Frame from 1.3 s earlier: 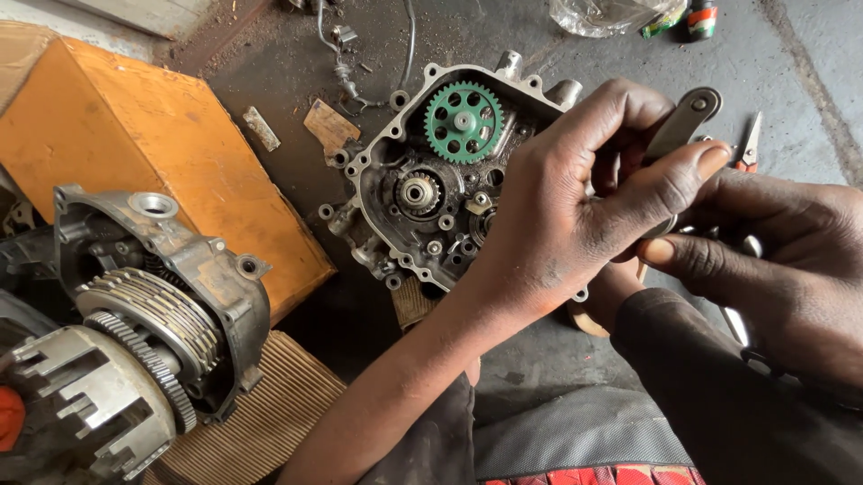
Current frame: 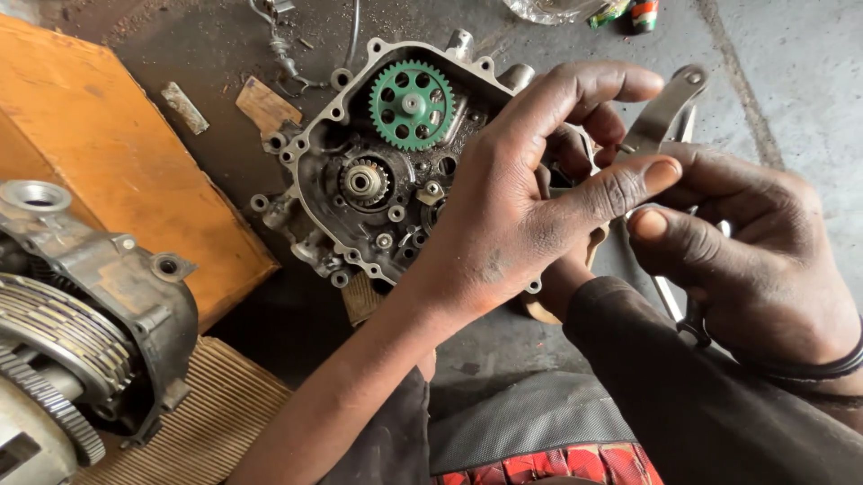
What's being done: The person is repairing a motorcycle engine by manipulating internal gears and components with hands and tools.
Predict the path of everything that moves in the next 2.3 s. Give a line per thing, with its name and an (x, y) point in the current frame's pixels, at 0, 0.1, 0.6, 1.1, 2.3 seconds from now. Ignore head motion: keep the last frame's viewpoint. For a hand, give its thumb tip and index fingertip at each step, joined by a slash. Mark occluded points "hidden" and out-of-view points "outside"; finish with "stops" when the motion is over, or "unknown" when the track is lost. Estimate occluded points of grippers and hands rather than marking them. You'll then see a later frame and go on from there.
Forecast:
metal lever arm with roller and spring: (659, 121) (658, 125) (726, 146) (704, 135) (619, 115)
left hand: (658, 192)/(643, 111) (662, 188)/(644, 117) (643, 174)/(635, 130) (635, 165)/(624, 118) (573, 168)/(555, 119)
right hand: (646, 218)/(624, 175) (647, 214)/(624, 179) (690, 210)/(664, 161) (693, 153)/(691, 144) (630, 127)/(636, 103)

